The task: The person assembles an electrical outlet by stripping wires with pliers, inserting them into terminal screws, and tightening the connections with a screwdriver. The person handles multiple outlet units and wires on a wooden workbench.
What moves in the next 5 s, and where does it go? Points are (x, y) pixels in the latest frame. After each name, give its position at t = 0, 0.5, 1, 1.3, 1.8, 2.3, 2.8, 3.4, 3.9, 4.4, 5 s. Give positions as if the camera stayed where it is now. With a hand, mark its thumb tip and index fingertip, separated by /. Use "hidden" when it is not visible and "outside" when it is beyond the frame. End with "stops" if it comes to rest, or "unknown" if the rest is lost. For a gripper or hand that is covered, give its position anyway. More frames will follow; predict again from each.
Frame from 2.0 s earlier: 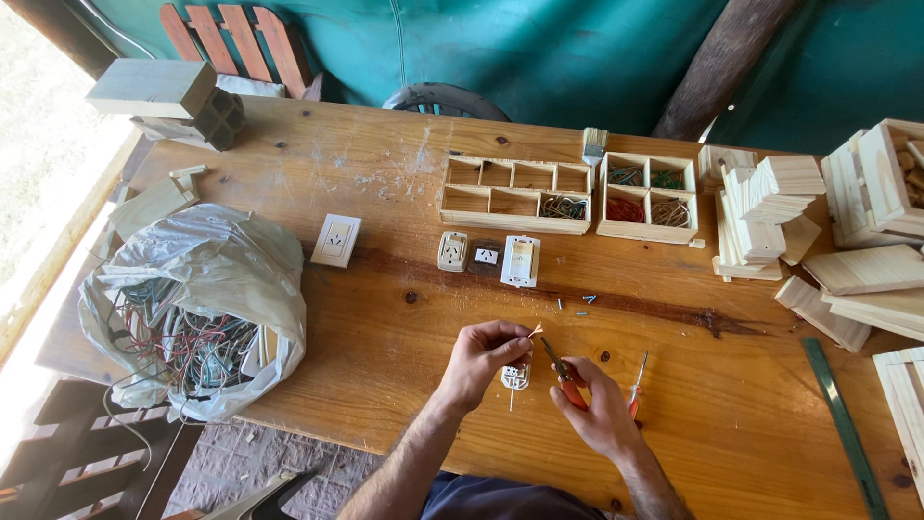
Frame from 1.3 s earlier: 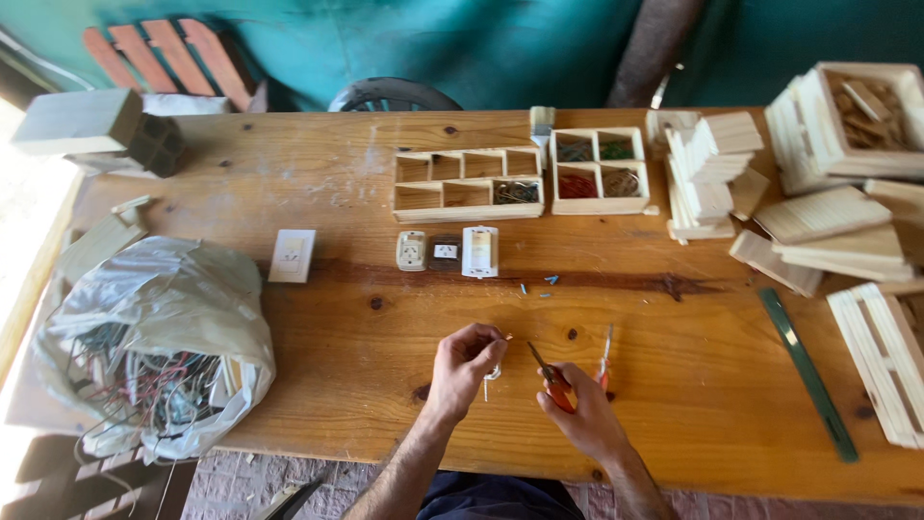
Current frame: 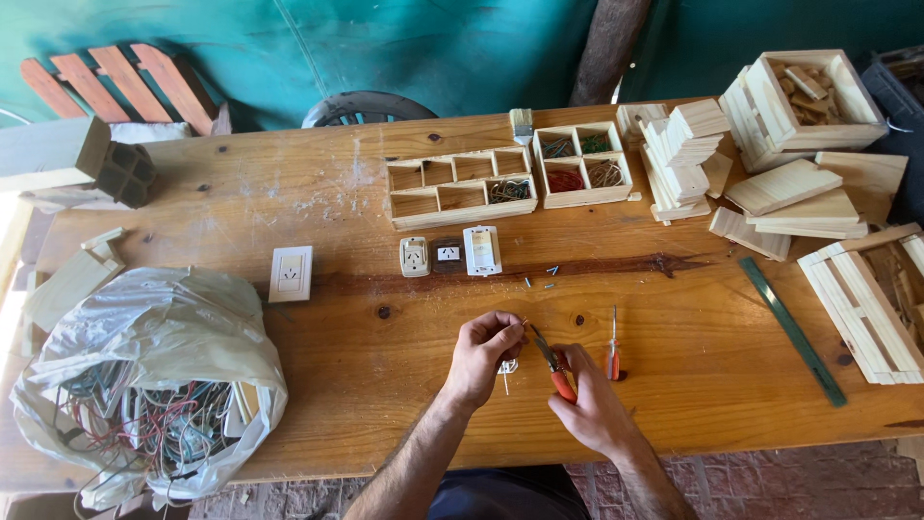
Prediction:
orange-handled pliers: (557, 368) (536, 363) (525, 365) (527, 365) (537, 374) (537, 378) (538, 381) (540, 381) stops
left hand: (521, 326)/(521, 332) (498, 337)/(500, 343) (494, 343)/(495, 348) (495, 338)/(495, 349) (503, 350)/(507, 355) (502, 353)/(506, 356) (507, 358)/(512, 362) stops
right hand: (556, 391)/(548, 361) (539, 384)/(531, 360) (530, 386)/(522, 369) (532, 388)/(528, 373) (543, 399)/(548, 385) (544, 402)/(550, 391) (547, 407)/(552, 396) (546, 409)/(550, 397) (548, 403)/(552, 393) stops

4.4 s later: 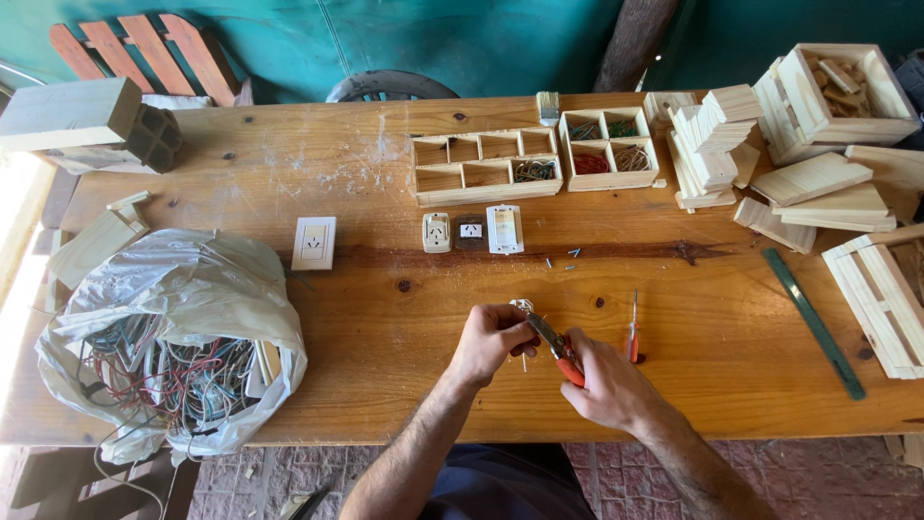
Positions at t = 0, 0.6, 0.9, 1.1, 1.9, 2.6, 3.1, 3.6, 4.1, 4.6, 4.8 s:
orange-handled pliers: (563, 354) (566, 353) (567, 357) (567, 357) (564, 354) (563, 349) (581, 346) (571, 358) stops
right hand: (569, 381)/(575, 367) (573, 378)/(577, 367) (573, 383)/(577, 371) (573, 385)/(576, 369) (573, 375)/(574, 363) (563, 374)/(568, 331) (584, 383)/(572, 351) (575, 388)/(567, 364) (583, 386)/(578, 366) stops

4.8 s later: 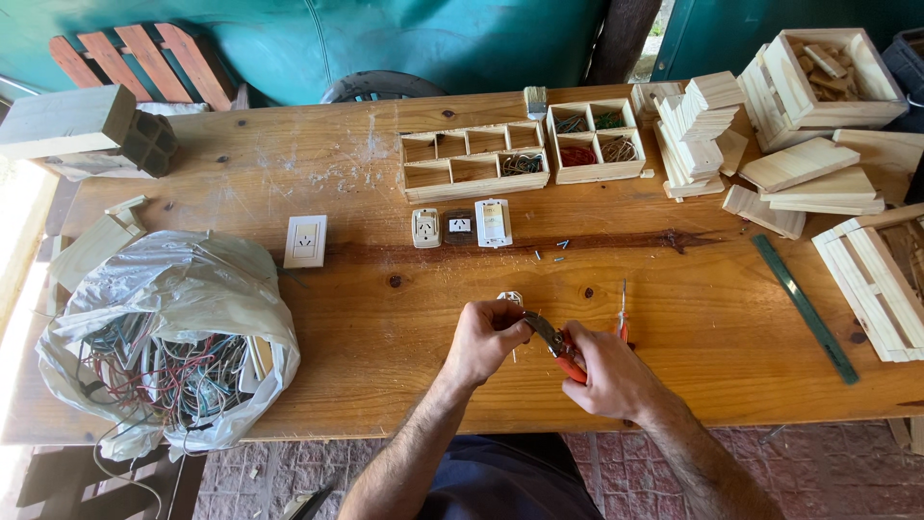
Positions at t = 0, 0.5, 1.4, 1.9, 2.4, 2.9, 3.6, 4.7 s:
orange-handled pliers: (560, 350) (556, 346) (568, 316) stops
short blue wire with stripped copper end: hidden hidden hidden (476, 314) (497, 321) stops
left hand: (528, 328)/(532, 323) (522, 327)/(527, 321) (517, 305)/(517, 307) (492, 285)/(493, 286) (475, 285)/(472, 286) (478, 289)/(475, 290) (487, 291)/(486, 294) (498, 296)/(498, 295)
right hand: (571, 377)/(563, 354) (563, 372)/(553, 346) (558, 339)/(576, 316) (541, 330)/(571, 298) (505, 333)/(505, 325) (508, 339)/(510, 333) (510, 340)/(519, 335) (503, 330)/(508, 327)

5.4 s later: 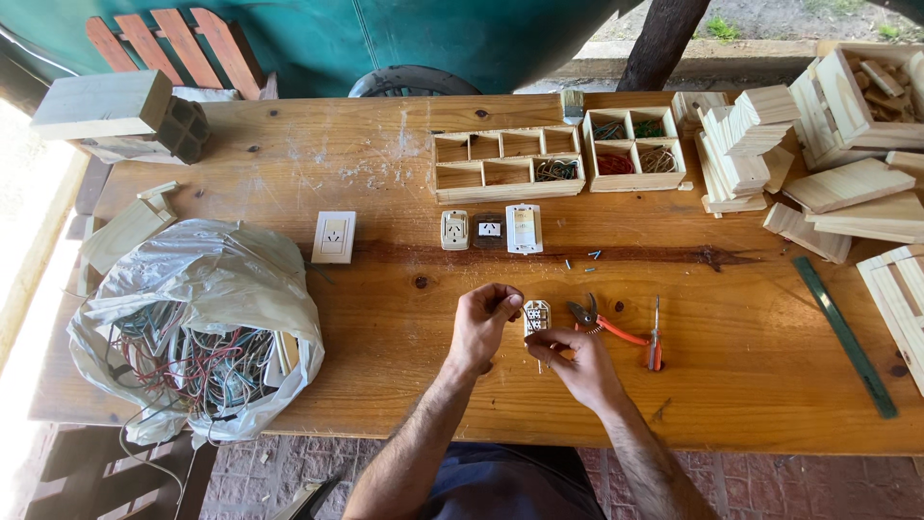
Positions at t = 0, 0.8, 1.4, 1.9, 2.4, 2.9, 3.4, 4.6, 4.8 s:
short blue wire with stripped copper end: (527, 335) (527, 340) (537, 353) (541, 347) (545, 352) (541, 352) (543, 357) (554, 361) (567, 363)
left hand: (520, 296)/(522, 299) (518, 303)/(520, 303) (491, 280)/(504, 282) (525, 302)/(526, 301) (552, 334)/(548, 328) (547, 321)/(545, 315) (539, 317)/(535, 313) (556, 343)/(557, 332) (572, 362)/(571, 356)
right hand: (527, 347)/(528, 340) (525, 355)/(533, 351) (535, 354)/(549, 351) (536, 351)/(537, 350) (536, 345)/(538, 346) (533, 347)/(534, 341) (534, 372)/(538, 362) (541, 366)/(553, 364) (549, 362)/(561, 363)

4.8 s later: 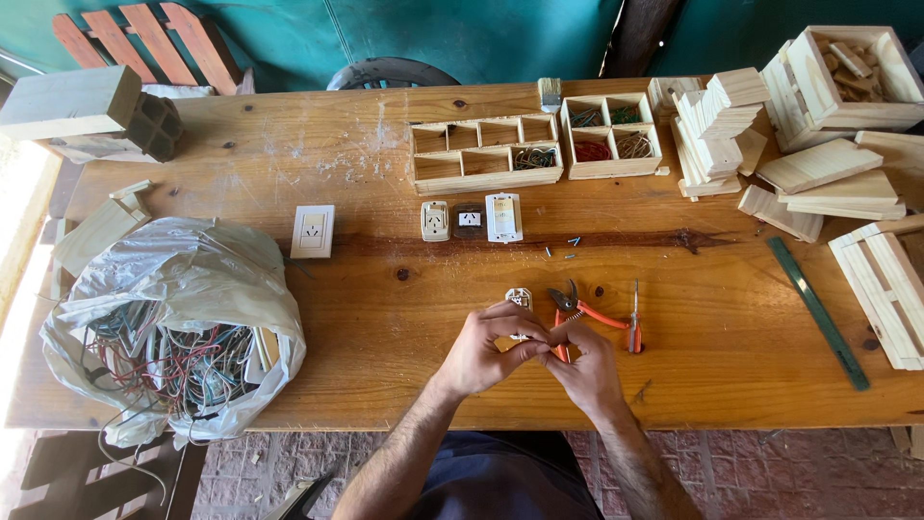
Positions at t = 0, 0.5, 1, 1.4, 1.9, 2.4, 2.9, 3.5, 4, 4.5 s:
short blue wire with stripped copper end: (546, 347) (555, 349) (575, 347) (579, 359) (592, 361) (604, 357) (603, 374) (597, 363) (592, 362) (598, 346)
white outlet unit with exposed terminals: (518, 308) (518, 308) (518, 308) (524, 316) (524, 316) (542, 314) (548, 311) (556, 306) (558, 309) (551, 304)
left hand: (549, 345)/(548, 339) (558, 354)/(556, 351) (497, 303)/(506, 285) (508, 320)/(533, 294) (523, 332)/(523, 304) (533, 335)/(540, 302) (537, 332)/(545, 298) (545, 327)/(552, 294) stops
right hand: (529, 347)/(541, 348) (542, 345)/(551, 348) (570, 352)/(575, 348) (579, 366)/(579, 361) (593, 368)/(593, 362) (608, 363)/(615, 355) (603, 377)/(611, 370) (594, 364)/(602, 359) (588, 361)/(597, 359) (590, 341)/(604, 347)

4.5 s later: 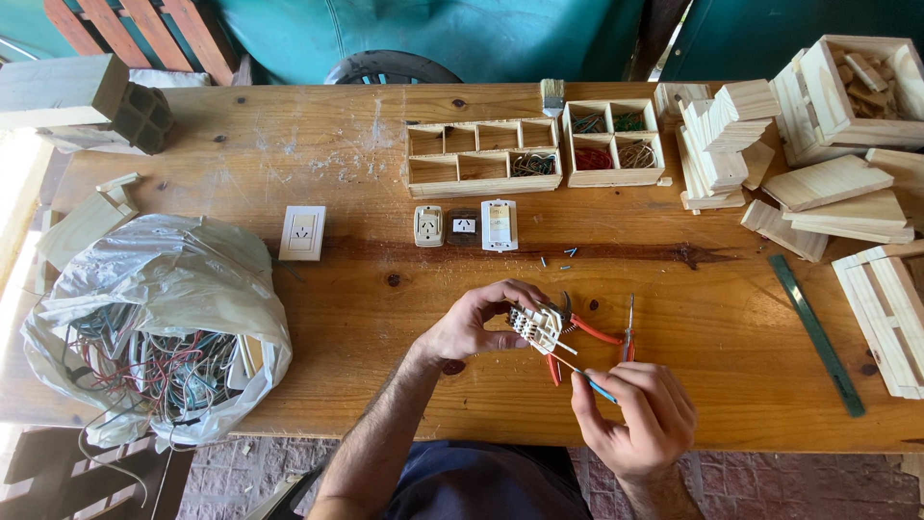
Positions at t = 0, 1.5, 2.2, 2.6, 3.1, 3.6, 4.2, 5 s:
short blue wire with stripped copper end: (583, 374) (607, 360) (586, 346) (562, 339) (550, 353) (541, 343) (541, 331) (553, 323)
white outlet unit with exposed terminals: (537, 326) (504, 305) (488, 311) stops
left hand: (526, 344)/(534, 311) (510, 323)/(511, 291) (523, 353)/(516, 336) (499, 349)/(500, 341) (491, 347)/(491, 341) (501, 339)/(499, 338) (502, 313)/(503, 309) (500, 330)/(493, 292)
right hand: (576, 369)/(590, 376) (614, 354)/(610, 373) (598, 343)/(593, 366) (577, 342)/(574, 346) (561, 363)/(561, 354) (544, 351)/(553, 341) (548, 340)/(544, 331) (564, 332)/(565, 326)

